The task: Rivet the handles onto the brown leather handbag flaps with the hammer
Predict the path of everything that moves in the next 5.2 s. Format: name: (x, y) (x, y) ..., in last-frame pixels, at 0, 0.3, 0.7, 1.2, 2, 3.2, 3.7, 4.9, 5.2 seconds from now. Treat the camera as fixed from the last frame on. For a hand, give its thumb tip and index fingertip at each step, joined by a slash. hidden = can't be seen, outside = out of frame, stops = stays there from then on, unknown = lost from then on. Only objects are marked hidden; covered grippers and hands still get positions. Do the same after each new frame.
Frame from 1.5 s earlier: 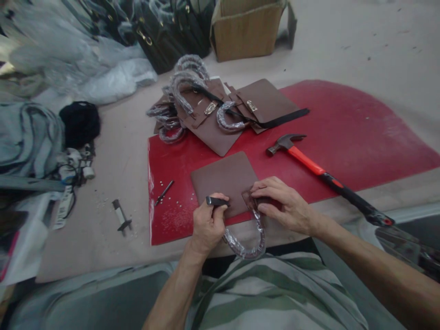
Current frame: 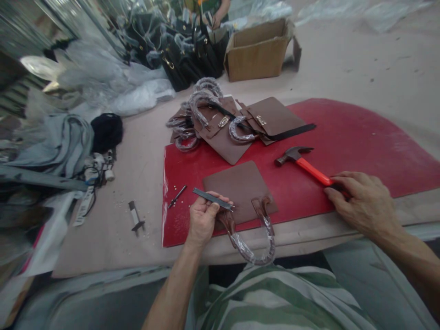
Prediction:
claw hammer with orange and black handle: (316, 173) (315, 173) (313, 172) (314, 172) (315, 173) (315, 173) (317, 173) (333, 216) (291, 186)
flat dark metal punch: (212, 199) (211, 205) (211, 212) (209, 211) (219, 198) (229, 205) (233, 206) (238, 206) (236, 209)
left hand: (220, 201)/(216, 196) (211, 206)/(216, 200) (210, 217)/(219, 210) (213, 218)/(216, 212) (229, 203)/(224, 196) (234, 209)/(237, 206) (237, 211)/(241, 207) stops
right hand: (327, 185)/(330, 183) (327, 186)/(329, 182) (325, 186)/(327, 182) (324, 186)/(329, 182) (327, 186)/(330, 181) (328, 187)/(330, 182) (331, 188)/(334, 184) (347, 233)/(354, 243) (300, 203)/(313, 215)

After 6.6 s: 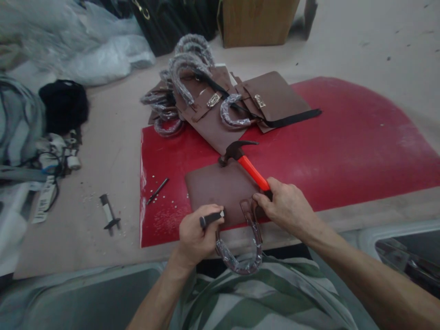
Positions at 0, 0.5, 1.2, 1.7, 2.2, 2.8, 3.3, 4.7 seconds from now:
claw hammer with orange and black handle: (256, 176) (254, 175) (255, 176) (285, 172) (381, 236) (315, 254) (309, 202) (256, 177)
flat dark metal punch: (212, 217) (212, 209) (222, 208) (225, 210) (230, 209) (231, 214) (229, 212) hidden
left hand: (218, 218)/(224, 214) (221, 211)/(224, 207) (228, 211)/(233, 209) (230, 216)/(234, 212) (232, 216)/(236, 215) (232, 217)/(236, 216) (232, 218)/(234, 215) (152, 191)/(154, 191)
right hand: (258, 193)/(265, 193) (258, 194)/(265, 194) (259, 193)/(265, 193) (295, 196)/(307, 212) (392, 287)/(413, 310) (364, 284)/(380, 303) (316, 221)/(332, 240) (252, 189)/(261, 191)

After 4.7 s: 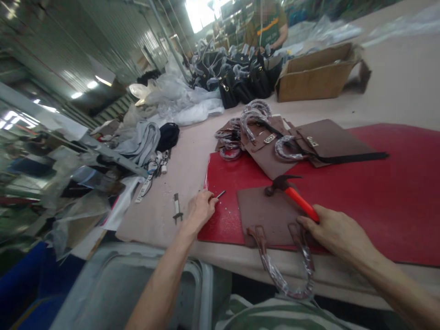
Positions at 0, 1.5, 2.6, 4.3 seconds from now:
claw hammer with orange and black handle: (304, 204) (301, 204) (343, 248) (353, 205)
thin round metal punch: (218, 197) (268, 217) (273, 226) (194, 188)
left hand: (212, 197)/(212, 198) (271, 221)/(271, 219) (274, 229)/(280, 231) (200, 193)/(202, 195)
right hand: (300, 214)/(310, 220) (300, 218)/(309, 219) (369, 262)/(394, 285) (307, 218)/(304, 205)

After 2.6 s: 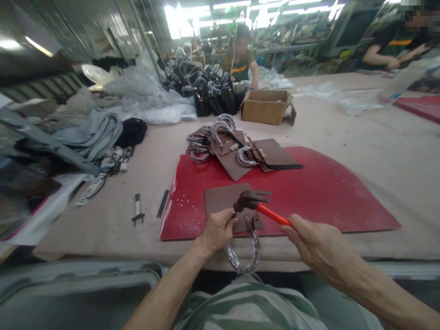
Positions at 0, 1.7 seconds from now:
claw hammer with orange and black handle: (274, 216) (284, 196)
thin round metal punch: (234, 214) (163, 184)
left hand: (234, 217)/(239, 218) (169, 189)/(170, 192)
right hand: (287, 223)/(298, 236) (258, 207)/(256, 199)

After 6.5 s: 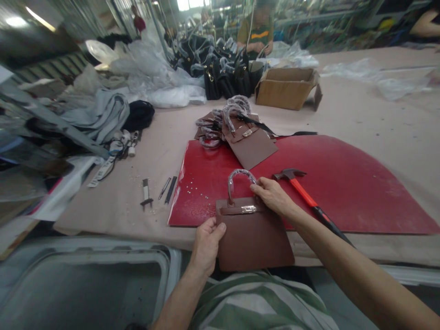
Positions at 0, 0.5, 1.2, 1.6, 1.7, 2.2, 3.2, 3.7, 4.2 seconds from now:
brown handbag flap with clasp and wrapped handle: (254, 233) (242, 235) (257, 232) (258, 233) (259, 232) (259, 232) (259, 232) (259, 232) (255, 233)
left hand: (228, 223)/(228, 220) (217, 213)/(219, 211) (228, 225)/(225, 221) (189, 208)/(189, 206) (171, 198)/(173, 197) (164, 188)/(162, 190) (149, 190)/(143, 193) (149, 194)/(145, 194) unknown
right hand: (251, 185)/(257, 192) (260, 180)/(259, 191) (256, 185)/(255, 185) stops

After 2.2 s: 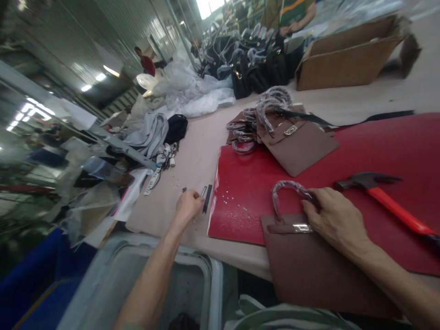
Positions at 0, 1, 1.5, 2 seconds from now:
two-pronged metal punch with pale band: (184, 191) (185, 201) (185, 201) hidden
left hand: (200, 199)/(199, 200) (187, 201)/(182, 203) (187, 204)/(184, 204) unknown

